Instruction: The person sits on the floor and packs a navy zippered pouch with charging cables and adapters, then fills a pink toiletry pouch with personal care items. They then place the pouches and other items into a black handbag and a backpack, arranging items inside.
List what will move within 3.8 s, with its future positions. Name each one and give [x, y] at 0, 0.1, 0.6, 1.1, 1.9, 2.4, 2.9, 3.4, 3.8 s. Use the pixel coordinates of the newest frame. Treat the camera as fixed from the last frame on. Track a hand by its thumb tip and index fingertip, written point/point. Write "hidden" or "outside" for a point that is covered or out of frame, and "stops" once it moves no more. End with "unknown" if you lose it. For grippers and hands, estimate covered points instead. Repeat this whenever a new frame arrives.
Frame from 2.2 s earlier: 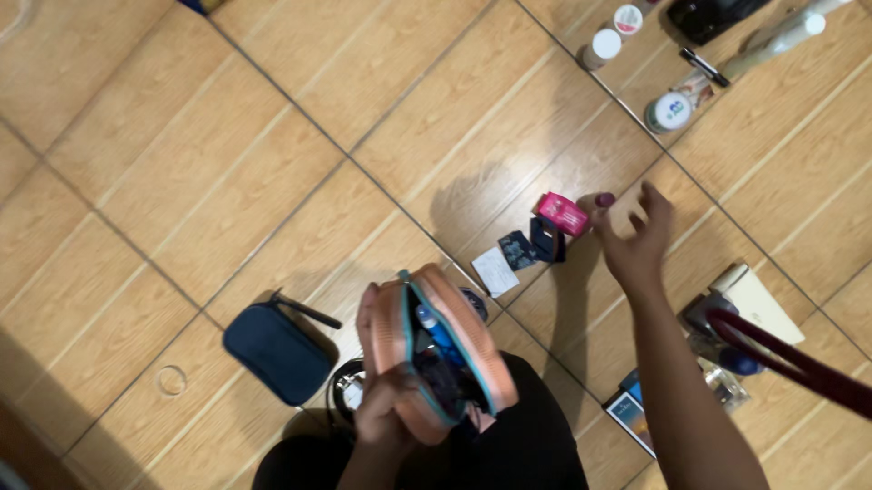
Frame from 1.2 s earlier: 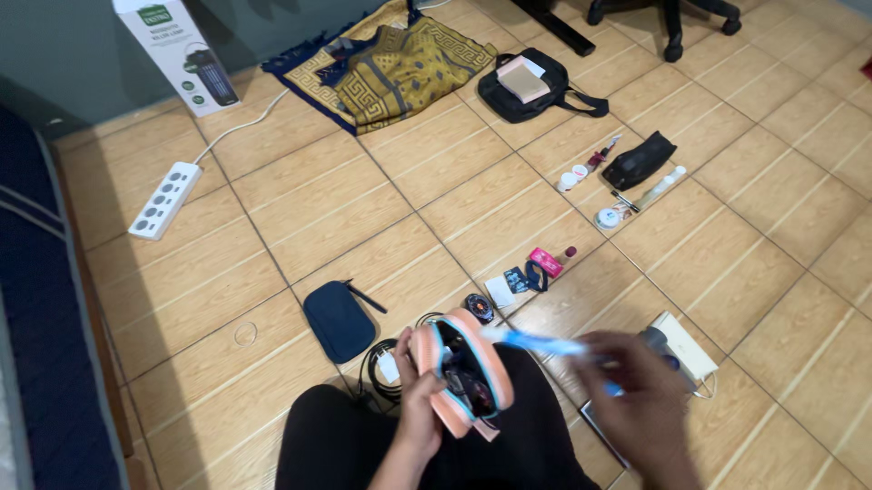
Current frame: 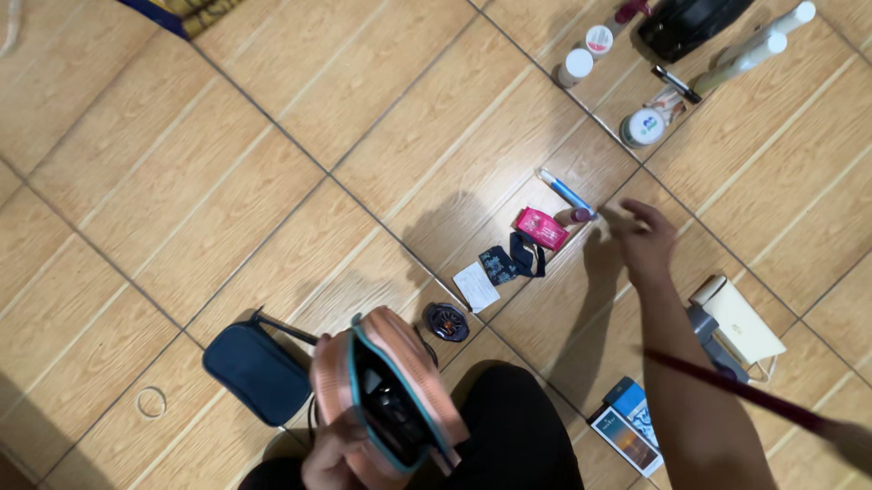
pink toiletry pouch with teal zipper: [388, 395] [392, 411] outside outside outside outside outside [400, 435] outside
slim dark cosmetic stick: hidden hidden hidden hidden hidden outside [613, 210] stops
left hand: [353, 438]/[349, 382] [352, 455]/[336, 377] outside outside outside outside outside/[284, 421] [354, 481]/[338, 363] outside/[323, 449]
right hand: [617, 226]/[626, 203] [643, 244]/[657, 223] outside outside outside [607, 455]/[613, 414] [610, 203]/[622, 197] [605, 211]/[640, 184] outside

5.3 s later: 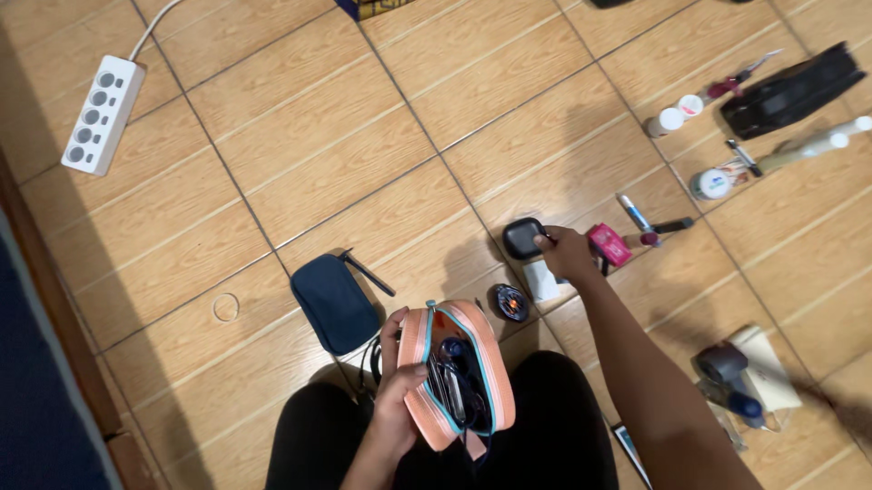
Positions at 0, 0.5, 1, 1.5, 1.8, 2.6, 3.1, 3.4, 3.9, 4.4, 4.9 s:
pink toiletry pouch with teal zipper: [456, 374] [454, 359] [448, 388] [442, 421] [455, 410] [447, 401] [438, 378] [435, 353] [460, 388] [449, 458] [447, 451]
black quilted card wallet: hidden hidden hidden [508, 370] [553, 370] [651, 359] [565, 231] [549, 234] [553, 226] stops
black power adapter: hidden hidden hidden hidden hidden hidden hidden hidden hidden [474, 389] [551, 408]
left hand: [418, 373]/[407, 311] [417, 361]/[406, 297] [431, 434]/[407, 336] [413, 438]/[386, 347] [419, 425]/[395, 337] [418, 421]/[390, 338] [407, 395]/[389, 320] [405, 367]/[389, 298] [432, 419]/[390, 321] outside/[377, 412] [419, 485]/[375, 395]
right hand: [536, 236]/[538, 231] [543, 248]/[551, 236] [436, 426]/[455, 408] [549, 401]/[531, 373] [570, 379]/[533, 361] [670, 357]/[615, 319] [572, 230]/[580, 208] [555, 235]/[564, 220] [537, 391]/[532, 379] [488, 464]/[496, 434] [546, 455]/[534, 435]

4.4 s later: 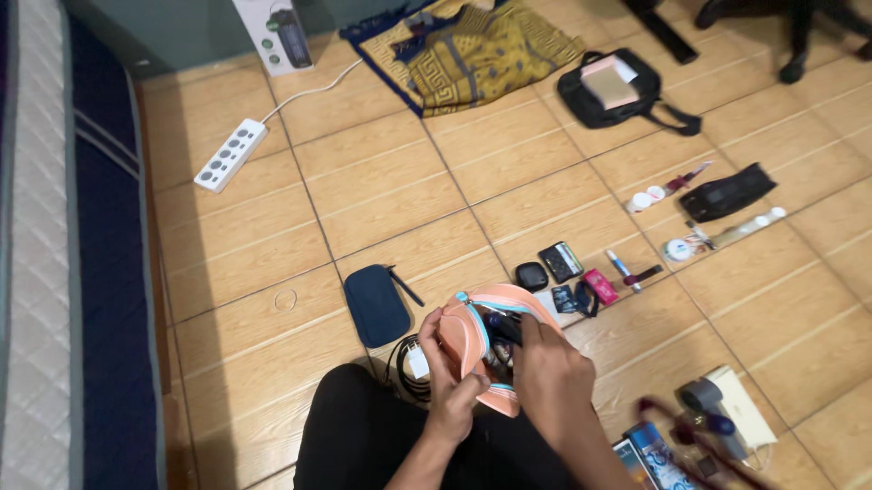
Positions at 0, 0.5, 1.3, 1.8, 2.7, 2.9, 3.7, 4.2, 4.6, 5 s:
pink toiletry pouch with teal zipper: [490, 343] [484, 363] [480, 340] [458, 320] [440, 324] [440, 318] [446, 308] [458, 295] [504, 288] [499, 349]
black power adapter: [504, 328] [562, 349] [606, 240] [581, 222] [592, 237] stops
thin black cable: hidden hidden hidden hidden [518, 367] [548, 314] [612, 170] [597, 225] stops
left hand: [474, 380]/[441, 311] [464, 381]/[431, 323] [457, 342]/[465, 327] [431, 324]/[448, 319] [415, 337]/[416, 303] [415, 327]/[428, 300] [421, 315]/[432, 293] [436, 300]/[440, 277] [478, 306]/[449, 247] [479, 396]/[449, 302]
right hand: [518, 345]/[524, 326] [559, 348]/[550, 340] [605, 227]/[612, 222] [590, 210]/[598, 207] [523, 370]/[523, 368] [597, 325]/[585, 323] [638, 166]/[637, 172] [595, 206]/[604, 200] [547, 350]/[545, 334] [498, 362]/[515, 330]

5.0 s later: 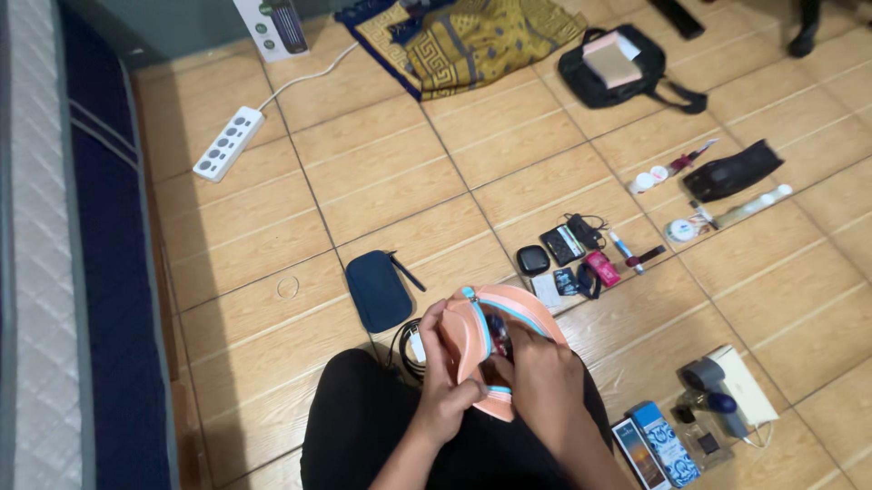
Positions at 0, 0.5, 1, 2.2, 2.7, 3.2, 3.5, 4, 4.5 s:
pink toiletry pouch with teal zipper: [493, 343] [483, 360] [477, 312] [463, 304] [459, 300] [495, 298] [485, 340] [490, 331] [481, 305]
small clear glass vial: hidden [522, 335] [582, 239] [499, 248] [529, 245] [525, 239] stops
small bottle with dark blue cap: hidden hidden [454, 288] [454, 288] [454, 288] [493, 289] [530, 264] [583, 228] [535, 241]
left hand: [474, 388]/[444, 299] [457, 379]/[429, 319] [453, 321]/[432, 277] [437, 312]/[415, 271] [434, 307]/[412, 268] [485, 327]/[449, 263] [483, 370]/[449, 308] [469, 344]/[436, 295] [464, 314]/[429, 275]
right hand: [492, 355]/[508, 324] [520, 351]/[529, 330] [580, 239]/[588, 232] [516, 256]/[505, 245] [519, 248]/[526, 236] [513, 308]/[511, 275] [492, 331]/[488, 301] [574, 231]/[583, 201] [532, 243]/[527, 211]

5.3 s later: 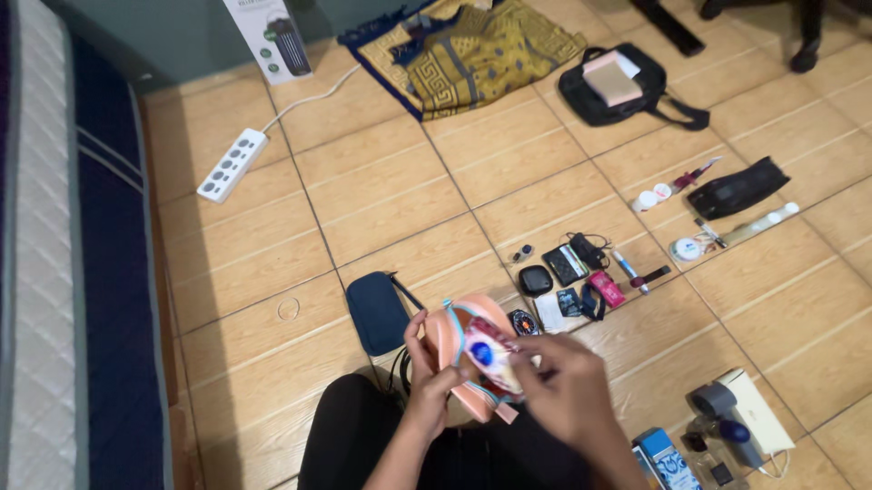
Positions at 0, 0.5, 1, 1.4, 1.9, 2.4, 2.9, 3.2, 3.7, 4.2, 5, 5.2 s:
pink toiletry pouch with teal zipper: [471, 357] [465, 333] [470, 297] [483, 301] [476, 370] [470, 345] [468, 295] [467, 286] [484, 298] [512, 355] [484, 346] [464, 330]
pink Nivea packet: [490, 357] [574, 248] [531, 242] [532, 227] stops
silver pill blister pack: hidden hidden hidden hidden [507, 359] [584, 258] [556, 221] [554, 229] [559, 212] stops
left hand: [461, 373]/[426, 311] [447, 344]/[414, 297] [453, 303]/[425, 271] [481, 328]/[442, 274] [460, 393]/[422, 324] [450, 356]/[420, 304] [453, 297]/[425, 271] [453, 287]/[424, 263] [486, 330]/[443, 275] [503, 407]/[471, 326] [472, 342]/[461, 307] [452, 332]/[436, 296]
right hand: [518, 358]/[519, 343] [589, 255]/[592, 251] [546, 240]/[551, 235] [497, 335]/[495, 315] [531, 375]/[534, 333] [603, 269]/[604, 269] [566, 227]/[574, 216] [568, 238]/[568, 234] [502, 351]/[493, 324] [482, 393]/[482, 357] [527, 235]/[525, 222] [518, 240]/[514, 227]

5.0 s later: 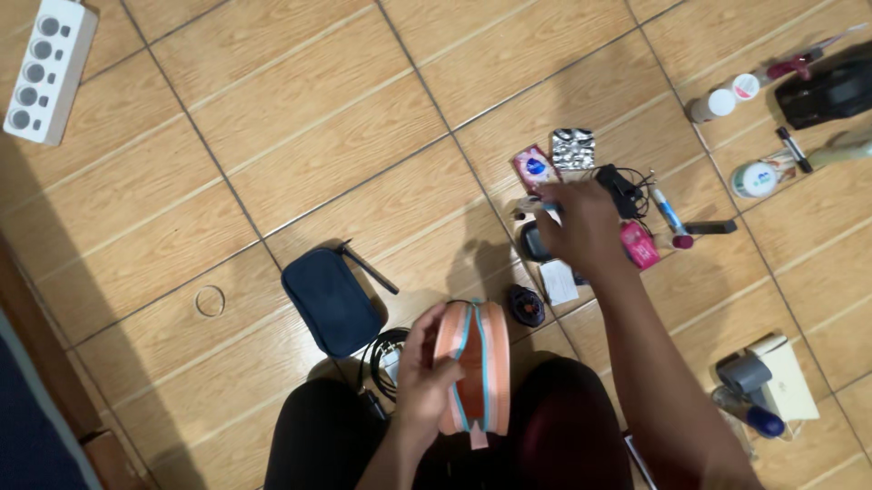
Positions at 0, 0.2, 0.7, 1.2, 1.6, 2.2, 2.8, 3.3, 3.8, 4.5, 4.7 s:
pink toiletry pouch with teal zipper: [473, 367] [448, 352] [431, 353] [467, 366] [484, 454] outside outside outside outside outside outside
small vial with teal cap: [545, 207] [529, 188] [525, 200] [525, 230] stops
left hand: [458, 364]/[445, 307] [432, 357]/[412, 298] [415, 360]/[384, 298] [447, 374]/[415, 299] outside/[399, 396] outside outside outside outside outside outside
right hand: [543, 210]/[542, 192] [527, 193]/[522, 173] [529, 202]/[524, 178] [508, 450]/[530, 351] outside/[536, 477] outside outside outside outside outside outside

